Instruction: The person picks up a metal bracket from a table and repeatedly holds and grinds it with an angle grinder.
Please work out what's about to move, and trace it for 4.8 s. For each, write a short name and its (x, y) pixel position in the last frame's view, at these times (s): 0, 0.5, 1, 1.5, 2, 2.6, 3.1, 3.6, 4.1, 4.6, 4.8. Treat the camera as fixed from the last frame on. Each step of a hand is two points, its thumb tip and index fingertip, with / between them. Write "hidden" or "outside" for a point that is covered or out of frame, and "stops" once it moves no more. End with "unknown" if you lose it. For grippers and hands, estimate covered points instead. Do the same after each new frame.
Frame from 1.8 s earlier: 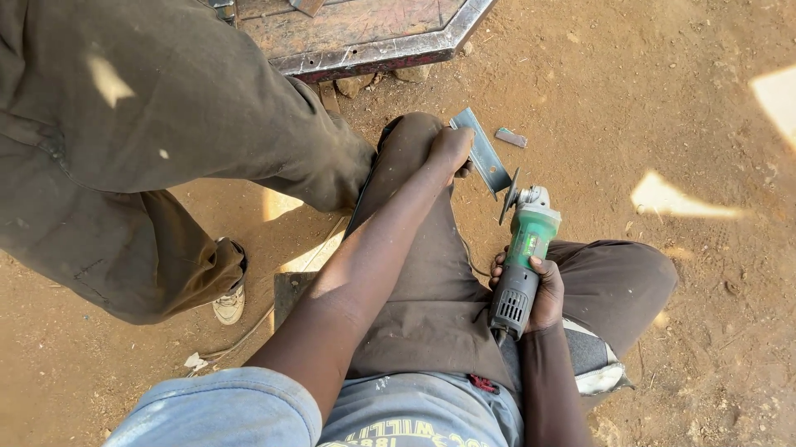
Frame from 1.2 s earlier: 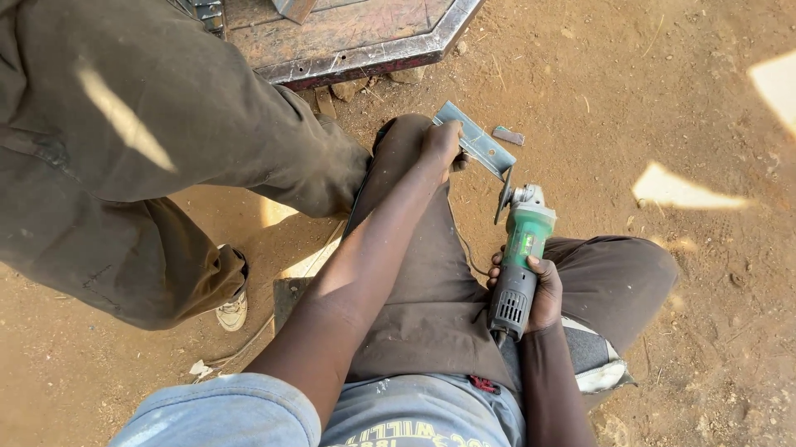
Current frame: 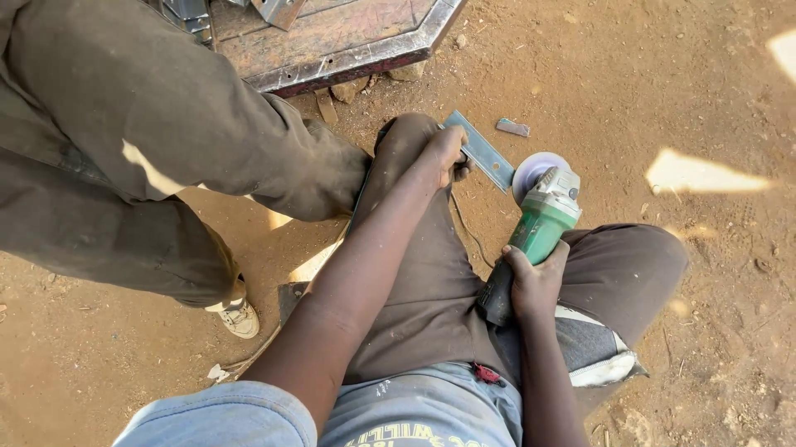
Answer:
metal angle bracket: (480, 149) (480, 145) (485, 127) (395, 152) (415, 179) (470, 150) (492, 183) (492, 177) (489, 174) (500, 193) (498, 186)
left hand: (466, 141)/(468, 150) (470, 131)/(468, 146) (470, 107)/(467, 129) (400, 172)/(400, 139) (417, 218)/(392, 187) (471, 174)/(450, 169) (484, 167)/(480, 190) (474, 158)/(480, 182) (484, 171)/(480, 186) (494, 189)/(486, 198) (492, 182)/(485, 195)
right hand: (510, 248)/(544, 244) (526, 240)/(540, 240) (553, 248)/(526, 234) (547, 245)/(520, 236) (540, 247)/(516, 242) (540, 245)/(518, 243) (537, 241)/(534, 238) (538, 239)/(545, 237) (535, 236)/(543, 235) (522, 234)/(539, 234) (523, 233)/(539, 233)

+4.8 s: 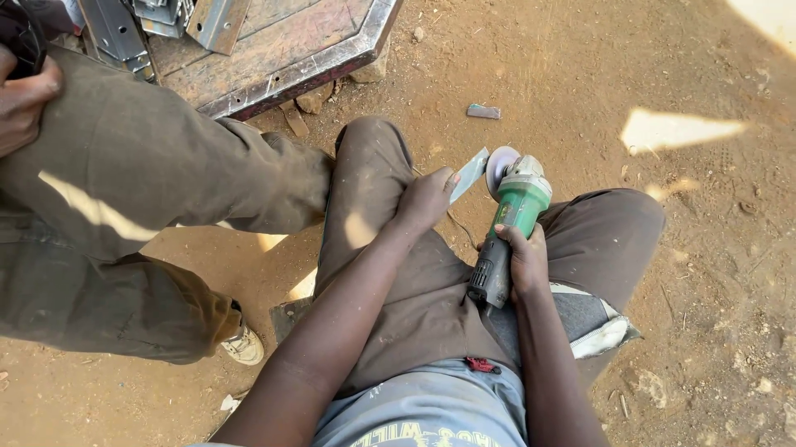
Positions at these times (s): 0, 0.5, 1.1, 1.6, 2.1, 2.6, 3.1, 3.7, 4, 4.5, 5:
metal angle bracket: (463, 179) (469, 176) (467, 185) (468, 180) (474, 166) (440, 161) (432, 156) (445, 170) (450, 162) (455, 173) (454, 173)
left hand: (456, 176)/(452, 190) (457, 174)/(451, 189) (461, 179)/(454, 191) (461, 178)/(454, 191) (456, 164)/(456, 178) (448, 158)/(445, 167) (426, 142)/(441, 157) (429, 146)/(439, 156) (435, 147)/(440, 170) (448, 156)/(440, 178) (444, 155)/(437, 175)
right hand: (492, 224)/(510, 221) (500, 222)/(517, 220) (484, 222)/(507, 221) (494, 219)/(512, 221) (506, 219)/(519, 222) (507, 222)/(520, 225) (503, 224)/(516, 225) (504, 226)/(511, 221) (495, 232)/(498, 223) (502, 231)/(496, 227) (513, 229)/(488, 228)

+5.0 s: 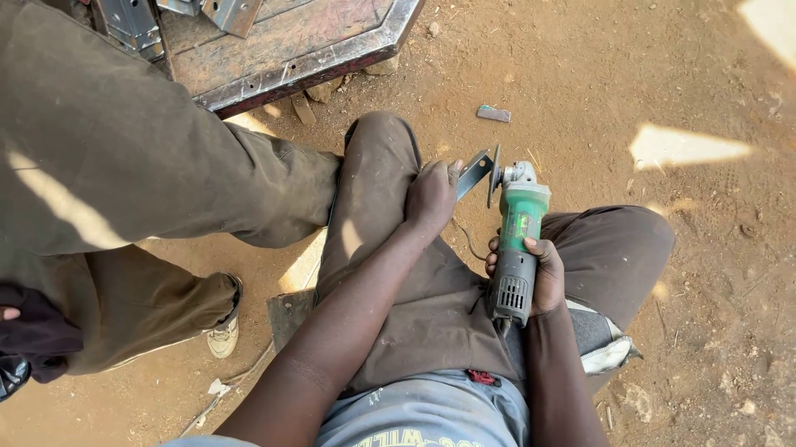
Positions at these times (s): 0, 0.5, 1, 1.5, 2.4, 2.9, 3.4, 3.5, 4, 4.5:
left hand: (459, 160)/(450, 179) (455, 160)/(446, 178) (447, 155)/(441, 174) (444, 155)/(443, 177) (441, 154)/(443, 173) (452, 166)/(445, 174) (451, 160)/(444, 170) (452, 159)/(444, 170) (444, 154)/(442, 165) (446, 145)/(450, 169)
right hand: (525, 242)/(498, 238) (526, 244)/(494, 232) (520, 247)/(485, 233) (525, 249)/(486, 231) (522, 244)/(488, 229) (502, 240)/(495, 236) (492, 230)/(510, 233) (494, 229)/(512, 230) (495, 236)/(513, 236) (501, 231)/(514, 235)

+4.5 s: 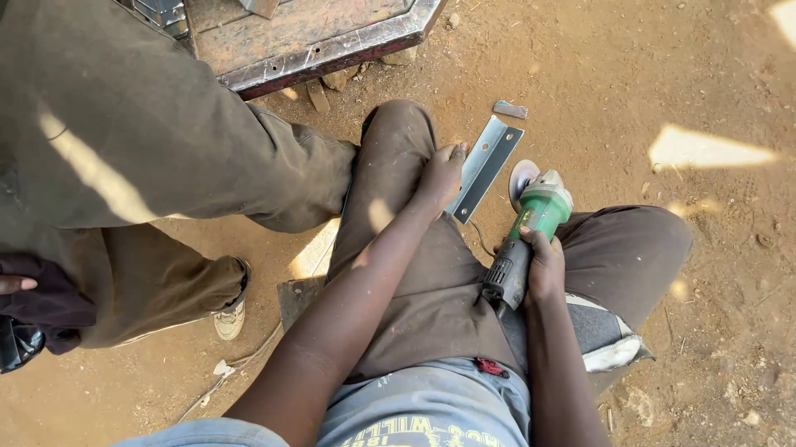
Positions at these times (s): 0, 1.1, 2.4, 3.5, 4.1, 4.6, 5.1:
green angle grinder: (530, 233) (520, 242) (527, 247) (532, 253) (541, 248) stops
metal angle bracket: (483, 169) (423, 127) outside outside outside hidden hidden
metal angle bracket: hidden hidden hidden (410, 45) (475, 176) (488, 197) (489, 203)
left hand: (464, 136)/(467, 161) (424, 110)/(438, 128) outside (430, 56)/(405, 47) (469, 141)/(466, 156) (487, 167)/(482, 192) (492, 175)/(483, 198)
right hand: (516, 224)/(529, 230) (517, 233)/(507, 237) (526, 238)/(519, 247) (529, 238)/(529, 245) (534, 237)/(540, 243) (535, 237)/(545, 241) (529, 239)/(541, 238)

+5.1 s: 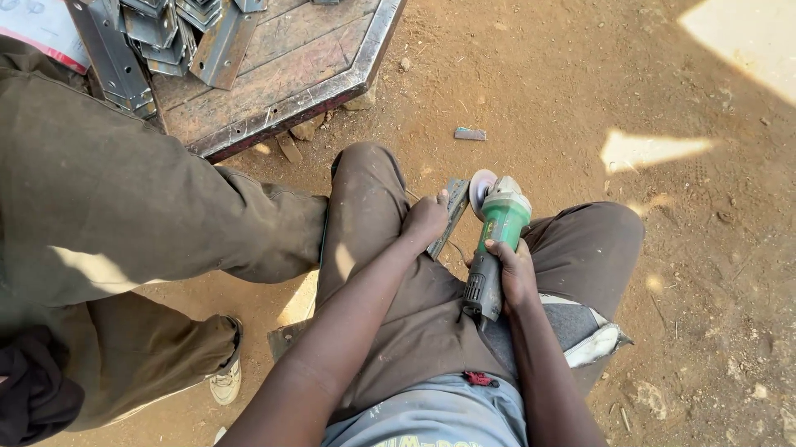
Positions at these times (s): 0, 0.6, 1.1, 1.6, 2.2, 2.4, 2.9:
metal angle bracket: (448, 216) (447, 215) (444, 205) (456, 198) (457, 202) (458, 206) (458, 209)
left hand: (444, 190)/(443, 212) (442, 186)/(446, 210) (437, 178)/(437, 190) (452, 194)/(450, 205) (454, 204)/(451, 212) stops

